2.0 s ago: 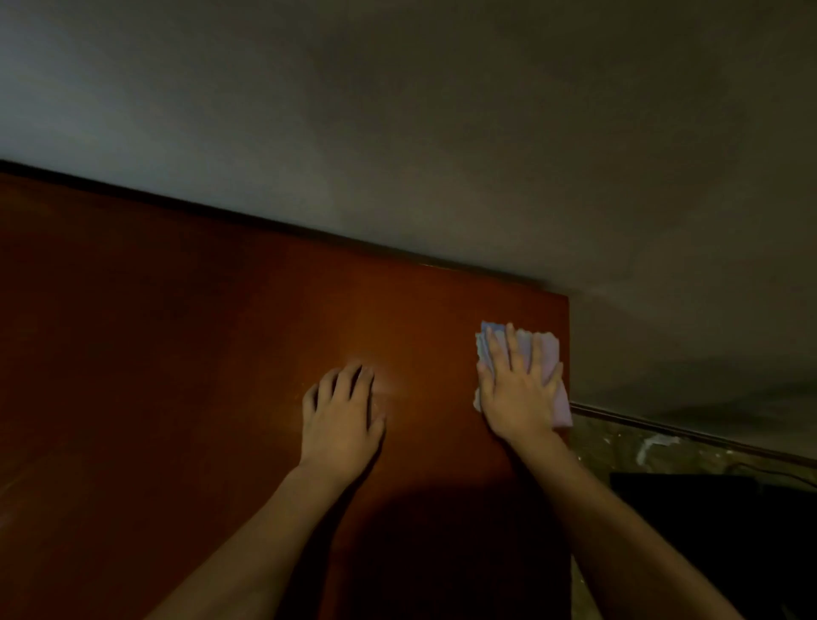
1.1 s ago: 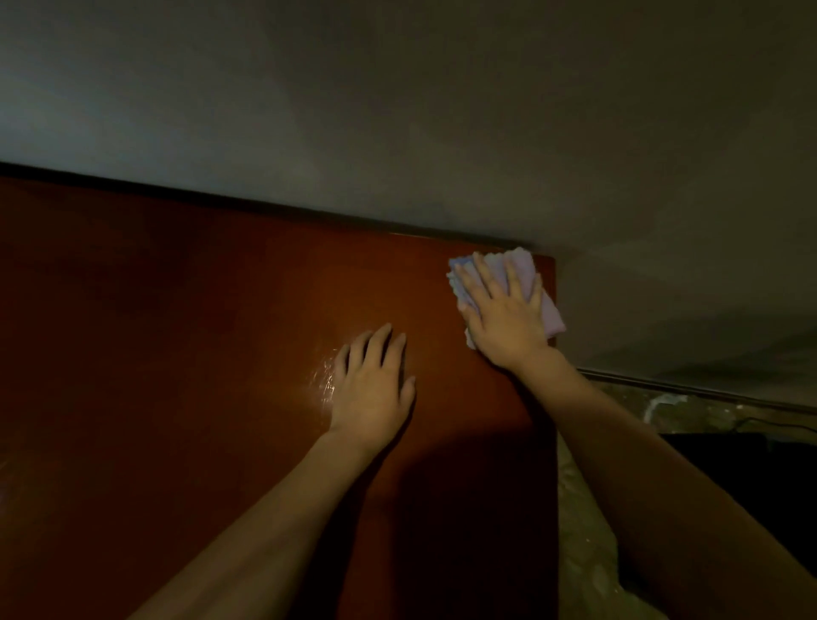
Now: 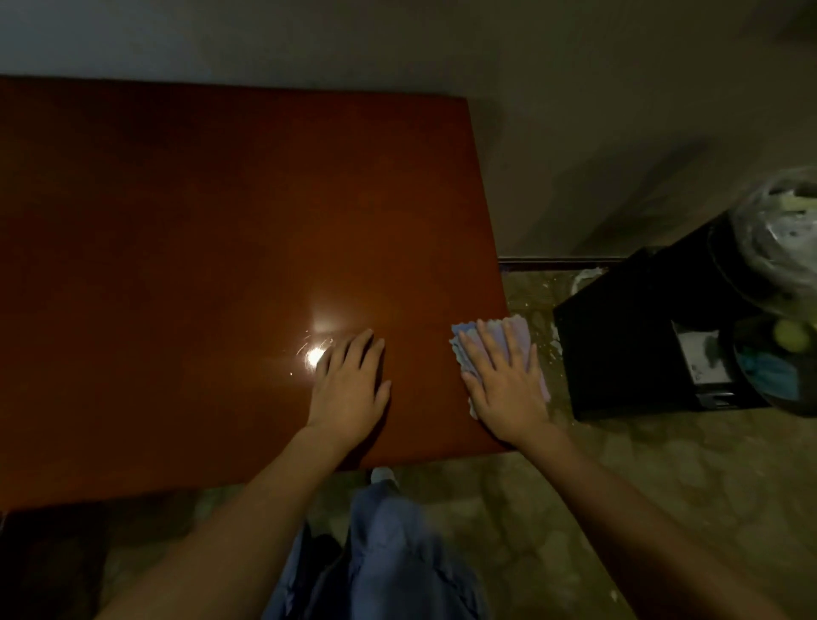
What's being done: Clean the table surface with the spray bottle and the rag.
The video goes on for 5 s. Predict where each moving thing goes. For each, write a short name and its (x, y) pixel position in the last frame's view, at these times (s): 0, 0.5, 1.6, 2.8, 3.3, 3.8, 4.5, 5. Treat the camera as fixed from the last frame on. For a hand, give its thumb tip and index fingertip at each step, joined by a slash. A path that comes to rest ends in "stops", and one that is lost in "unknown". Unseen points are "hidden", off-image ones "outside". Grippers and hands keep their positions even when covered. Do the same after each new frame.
purple and blue rag: (499, 364) (431, 427) (468, 188) (229, 107) outside outside outside (139, 124)
left hand: (391, 370)/(381, 328) (330, 428)/(318, 378) (380, 211)/(366, 179) (105, 149)/(88, 117) outside outside outside (45, 178)/(26, 144)
right hand: (464, 368)/(468, 330) (383, 429)/(392, 386) (440, 183)/(444, 161) (192, 96)/(204, 68) outside outside outside (97, 124)/(97, 91)

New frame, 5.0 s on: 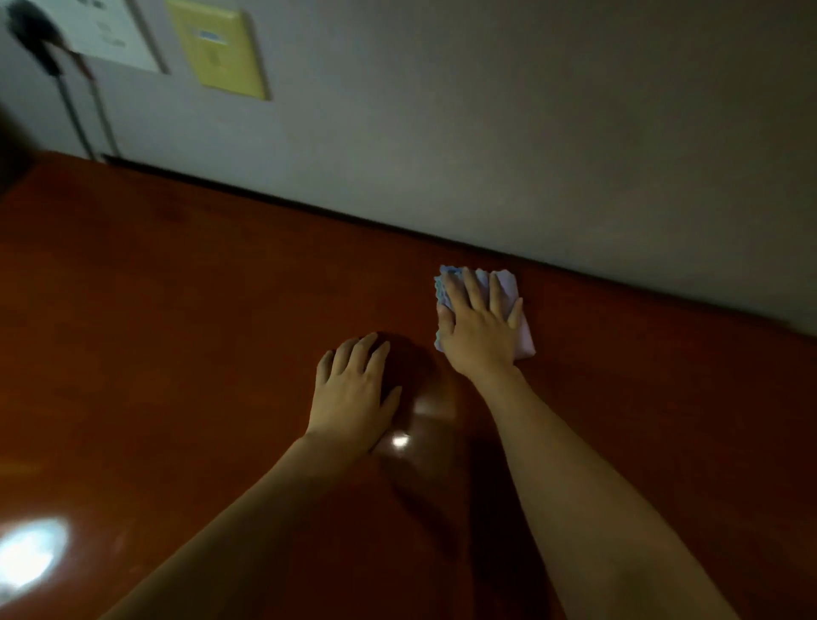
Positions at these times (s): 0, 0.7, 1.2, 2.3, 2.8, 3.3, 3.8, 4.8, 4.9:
purple and blue rag: (484, 312) outside outside (65, 238) outside (255, 328) (662, 429) outside outside
left hand: (404, 372)/(388, 324) (762, 481)/(741, 426) (665, 463)/(646, 407) outside outside (172, 420)/(148, 378) (577, 487)/(549, 434) (749, 551)/(722, 483) (728, 546)/(702, 477)
right hand: (444, 303)/(449, 267) outside (793, 441)/(805, 407) (2, 244)/(7, 210) outside (217, 347)/(211, 304) (614, 421)/(611, 379) outside outside

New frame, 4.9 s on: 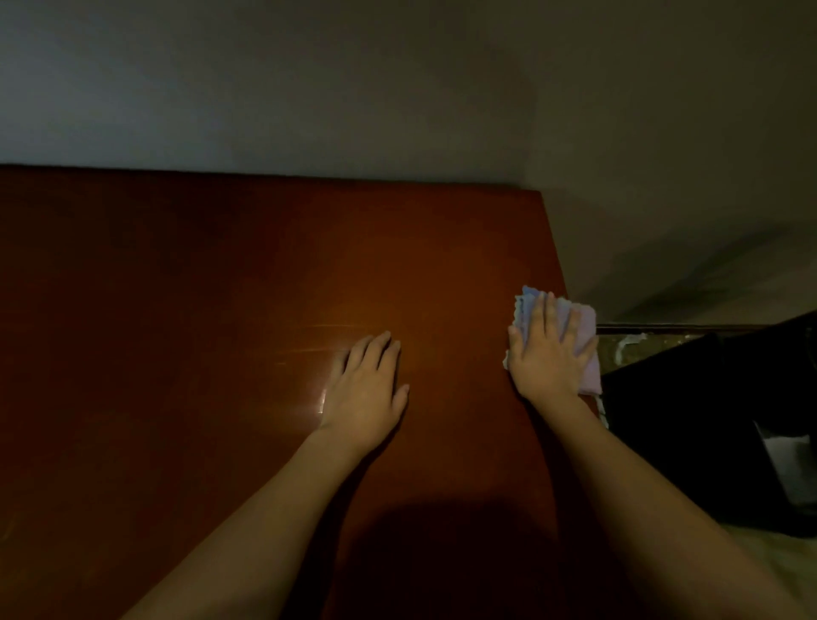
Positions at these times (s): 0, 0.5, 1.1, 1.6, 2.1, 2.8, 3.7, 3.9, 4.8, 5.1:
purple and blue rag: (554, 341) (284, 325) outside outside outside (202, 333) (564, 368) (565, 383) outside outside
left hand: (406, 370)/(391, 323) (152, 368)/(140, 322) outside outside outside (74, 405)/(58, 362) (404, 387)/(391, 340) (359, 387)/(344, 341) outside outside
right hand: (510, 325)/(539, 295) (237, 322)/(263, 278) outside outside outside (157, 345)/(184, 299) (525, 356)/(537, 319) (528, 363)/(545, 328) outside outside

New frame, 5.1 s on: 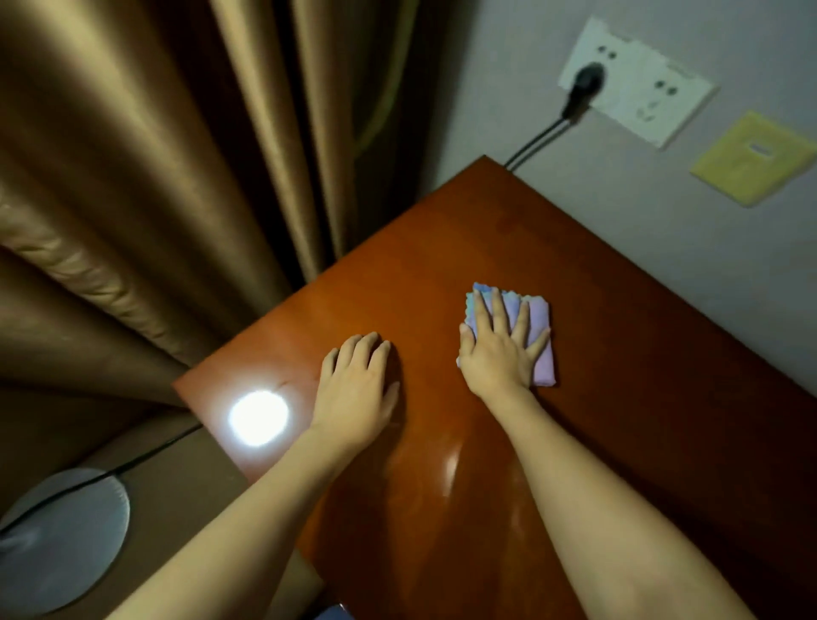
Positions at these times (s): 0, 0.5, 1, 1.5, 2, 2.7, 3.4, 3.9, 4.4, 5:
purple and blue rag: (508, 335) (375, 264) (461, 348) (769, 587) outside outside (751, 606) (458, 345) (341, 288) (480, 412)
left hand: (398, 373)/(387, 328) (298, 345)/(285, 305) (391, 408)/(382, 361) outside/(681, 566) outside outside (634, 615)/(620, 545) (336, 395)/(326, 350) (260, 378)/(246, 341) (379, 469)/(371, 417)
right hand: (465, 322)/(480, 286) (332, 268)/(331, 237) (417, 344)/(425, 306) (737, 576)/(751, 526) outside outside (698, 566)/(724, 521) (406, 327)/(421, 291) (295, 286)/(298, 252) (436, 398)/(454, 355)

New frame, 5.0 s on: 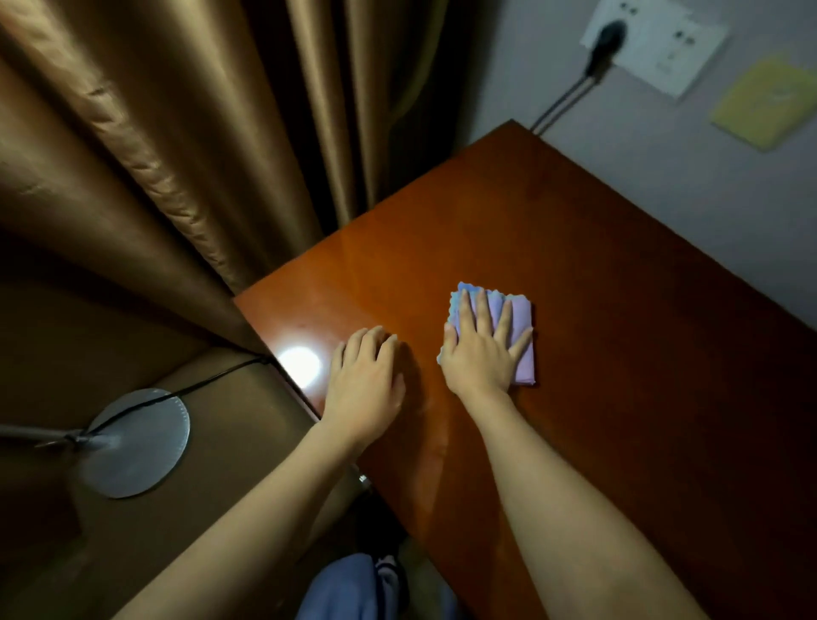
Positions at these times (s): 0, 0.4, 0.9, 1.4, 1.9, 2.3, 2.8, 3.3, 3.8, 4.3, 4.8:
purple and blue rag: (490, 335) (791, 604) outside outside outside (534, 375) (356, 243) (354, 281) (556, 462) outside outside
left hand: (398, 370)/(394, 330) (696, 605)/(688, 537) outside outside outside/(693, 570) (434, 382)/(430, 341) (297, 301)/(292, 286) (309, 347)/(300, 314) (472, 496)/(465, 443) outside outside
right hand: (451, 320)/(469, 285) (740, 566)/(769, 525) outside outside outside (477, 354)/(496, 315) (315, 246)/(321, 213) (319, 293)/(322, 257) (506, 459)/(517, 410) outside outside

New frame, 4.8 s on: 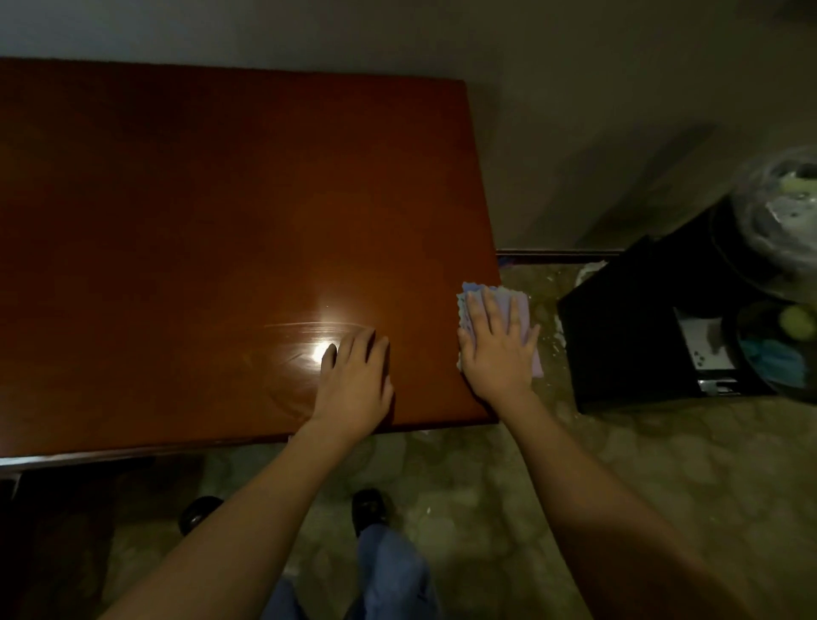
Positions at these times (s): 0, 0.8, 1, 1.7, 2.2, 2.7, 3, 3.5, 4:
purple and blue rag: (499, 330) (198, 308) (54, 308) outside outside outside (87, 388) (455, 386) (503, 377)
left hand: (392, 365)/(386, 323) (117, 364)/(107, 326) outside outside outside outside outside (314, 363)/(306, 320) (389, 370)/(393, 323)
right hand: (463, 326)/(474, 291) (138, 324)/(154, 279) outside outside outside outside (18, 422)/(25, 374) (417, 392)/(423, 356) (474, 394)/(484, 355)

